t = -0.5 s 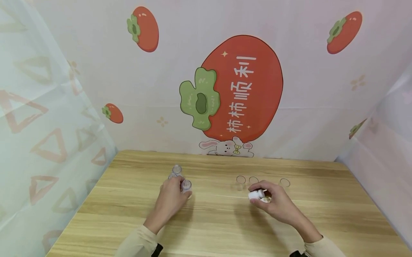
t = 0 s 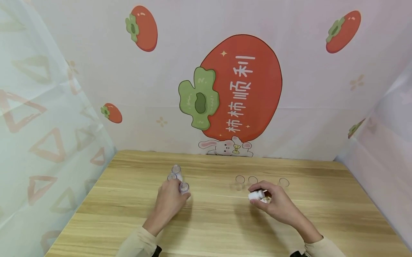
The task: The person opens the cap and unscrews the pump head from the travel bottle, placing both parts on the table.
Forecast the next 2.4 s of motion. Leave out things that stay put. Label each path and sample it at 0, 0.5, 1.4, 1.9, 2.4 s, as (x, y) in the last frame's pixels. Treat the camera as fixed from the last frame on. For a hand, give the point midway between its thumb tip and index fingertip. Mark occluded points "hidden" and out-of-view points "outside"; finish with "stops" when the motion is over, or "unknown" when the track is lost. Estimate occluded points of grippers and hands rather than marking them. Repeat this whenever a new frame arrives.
small clear travel bottle: (184, 188) (173, 190) (171, 189) stops
white pump head: (256, 195) (264, 193) (281, 201) (277, 204) hidden
left hand: (182, 193) (171, 195) (169, 183) (183, 185) (194, 189)
right hand: (246, 198) (254, 195) (273, 200) (270, 202) (270, 196)

